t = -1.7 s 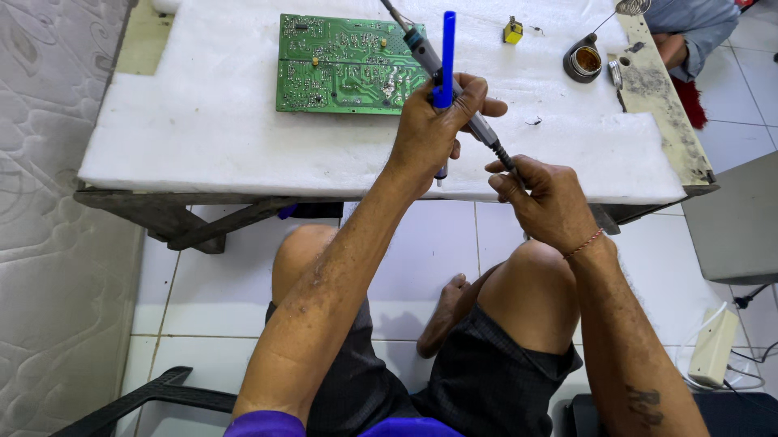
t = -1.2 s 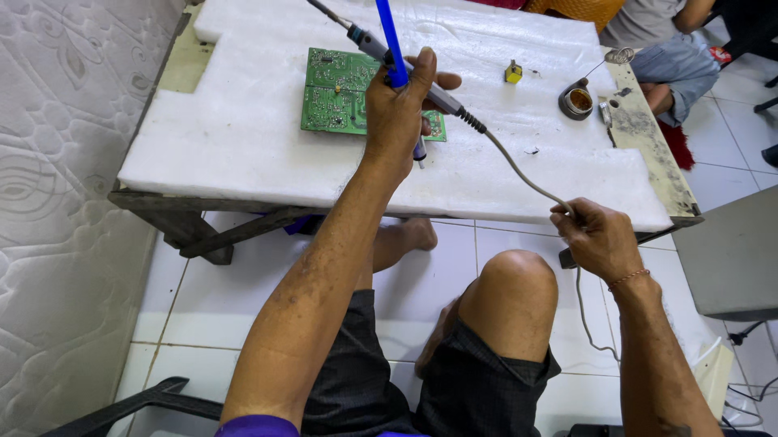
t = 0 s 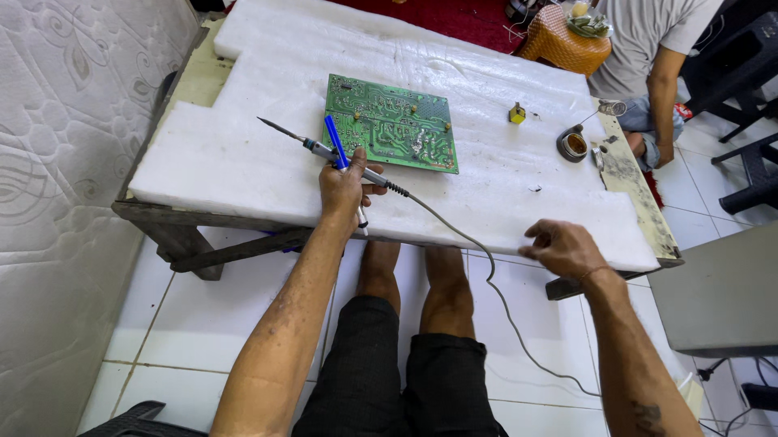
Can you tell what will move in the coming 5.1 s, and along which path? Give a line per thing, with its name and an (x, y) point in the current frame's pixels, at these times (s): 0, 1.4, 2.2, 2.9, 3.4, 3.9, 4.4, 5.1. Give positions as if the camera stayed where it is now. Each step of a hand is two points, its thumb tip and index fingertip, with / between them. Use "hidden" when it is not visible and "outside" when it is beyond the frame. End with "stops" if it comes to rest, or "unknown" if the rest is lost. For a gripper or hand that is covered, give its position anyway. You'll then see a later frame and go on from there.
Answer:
right hand: (523, 252)/(526, 239) (527, 178)/(522, 168) (515, 187)/(510, 172) (519, 180)/(517, 179) (460, 130)/(465, 131) (441, 108)/(450, 112) (435, 124)/(444, 119) (428, 134)/(431, 134)

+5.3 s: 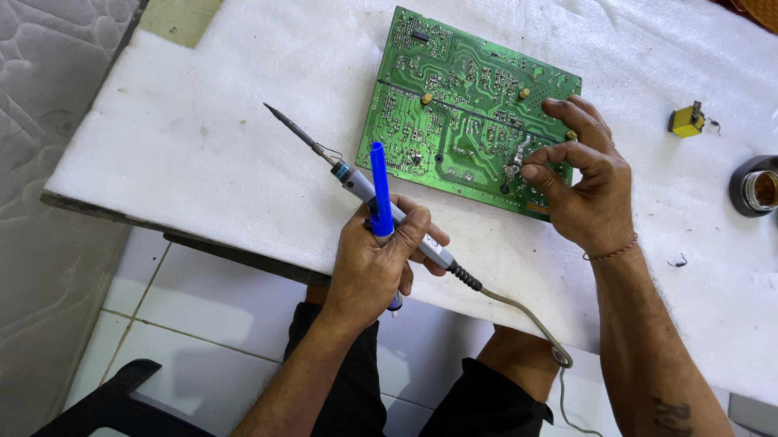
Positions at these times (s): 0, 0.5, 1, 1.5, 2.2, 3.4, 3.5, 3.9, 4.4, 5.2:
grey soldering iron: (371, 195) (370, 196) (369, 195) (371, 196) (394, 212) (669, 154) (667, 162) (670, 184) (657, 194) (637, 201)
blue and silver desoldering pump: (384, 232) (383, 232) (384, 233) (385, 233) (404, 253) (459, 57) (465, 49) (497, 51) (495, 82) (499, 87)
left hand: (424, 211)/(421, 221) (425, 212)/(420, 220) (423, 211)/(419, 219) (425, 210)/(421, 221) (457, 240)/(448, 244) (451, 17)/(495, 49) (449, 12)/(505, 45) (492, 1)/(503, 23) (520, 52)/(510, 65) (529, 61)/(522, 83)
right hand: (523, 163)/(531, 163) (539, 151)/(548, 151) (517, 160)/(523, 156) (523, 156)/(520, 150) outside/(476, 394) (723, 153)/(685, 148) (704, 178)/(687, 154) (723, 181)/(685, 163) (670, 186)/(670, 191) (649, 191)/(661, 199)

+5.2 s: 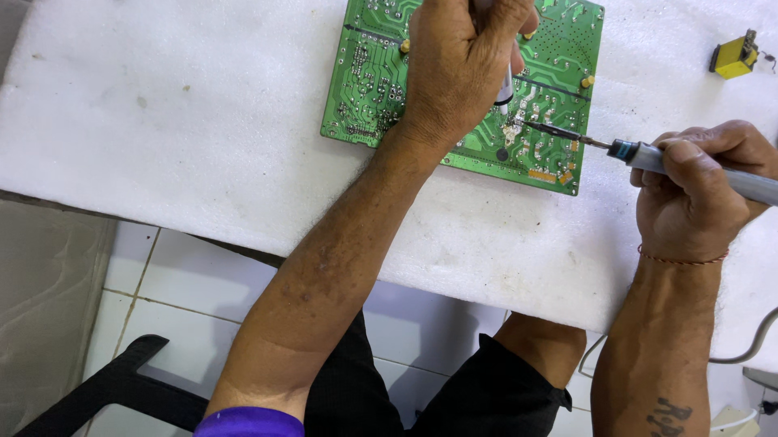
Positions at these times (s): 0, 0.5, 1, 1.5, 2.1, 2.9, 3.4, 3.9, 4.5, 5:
grey soldering iron: (663, 161) (655, 163) (661, 162) (663, 162) (664, 163) (677, 164) (663, 179) (658, 178) stops
left hand: outside/(519, 17) outside/(515, 6) outside/(511, 2) outside/(510, 1) outside outside outside outside stops
right hand: (679, 149)/(694, 158) (664, 151)/(678, 159) (675, 151)/(692, 162) (678, 149)/(693, 159) (676, 150)/(691, 159) (691, 152)/(717, 155) (674, 168)/(685, 178) (667, 170)/(683, 177) (663, 173)/(678, 173) (660, 175)/(675, 175)

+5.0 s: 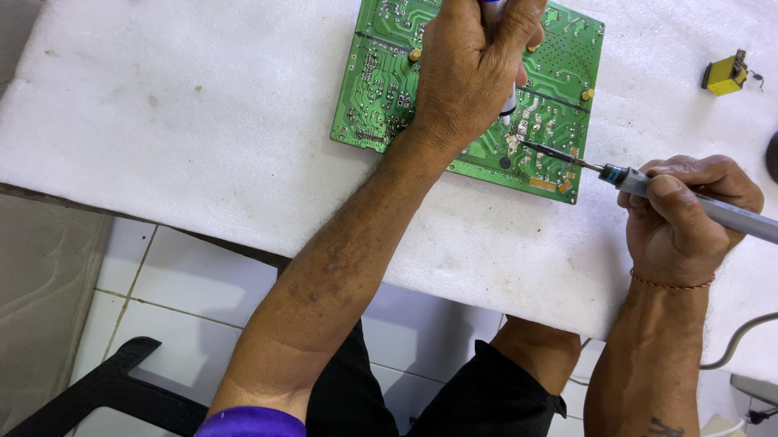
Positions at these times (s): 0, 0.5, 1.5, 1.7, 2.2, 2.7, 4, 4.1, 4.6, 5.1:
grey soldering iron: (652, 187) (650, 186) (651, 186) (651, 185) (653, 184) (642, 204) stops
left hand: outside/(523, 5) outside outside outside outside outside outside stops
right hand: (658, 184)/(673, 184) (659, 181)/(673, 185) (658, 178)/(674, 186) (660, 174)/(675, 186) (661, 173)/(678, 184) (647, 192)/(662, 204) (649, 188)/(649, 203) stops

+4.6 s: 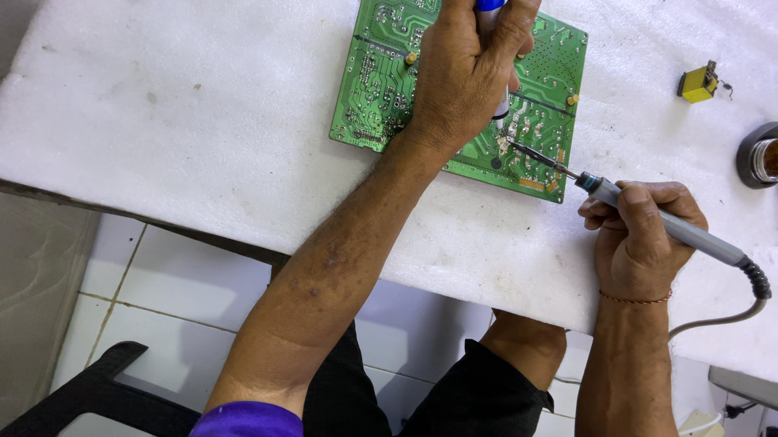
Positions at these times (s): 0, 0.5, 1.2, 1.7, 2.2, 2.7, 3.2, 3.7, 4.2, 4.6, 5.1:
blue and silver desoldering pump: (489, 32) (490, 31) (508, 35) (507, 37) (509, 38) (509, 38) (511, 39) (519, 43) (521, 45) (490, 24) (498, 29)
left hand: (531, 2)/outside (531, 1)/outside (542, 5)/outside (542, 6)/outside (543, 7)/outside (544, 7)/outside (545, 10)/outside (555, 19)/outside (556, 24)/outside outside outside

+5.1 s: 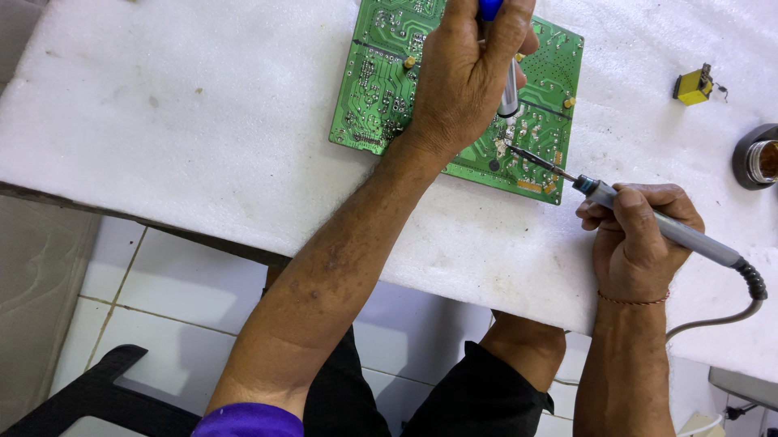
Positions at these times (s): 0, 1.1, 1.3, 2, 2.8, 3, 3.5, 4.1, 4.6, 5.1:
grey soldering iron: (619, 203) (595, 234) (597, 232) (603, 230) (567, 247) (586, 237) (552, 256) (587, 241) (578, 244) (579, 244)
left hand: (523, 2)/outside (527, 5)/outside (525, 6)/outside (527, 8)/outside (530, 9)/outside (529, 10)/outside (530, 14)/outside (531, 17)/(525, 10) (535, 16)/(529, 1) (534, 14)/outside
right hand: (625, 193)/(626, 199) (588, 227)/(598, 223) (593, 222)/(599, 217) (603, 220)/(604, 217) (555, 241)/(570, 236) (579, 229)/(592, 231) (534, 244)/(548, 240) (581, 233)/(592, 235) (569, 234)/(580, 231) (570, 235)/(580, 231)

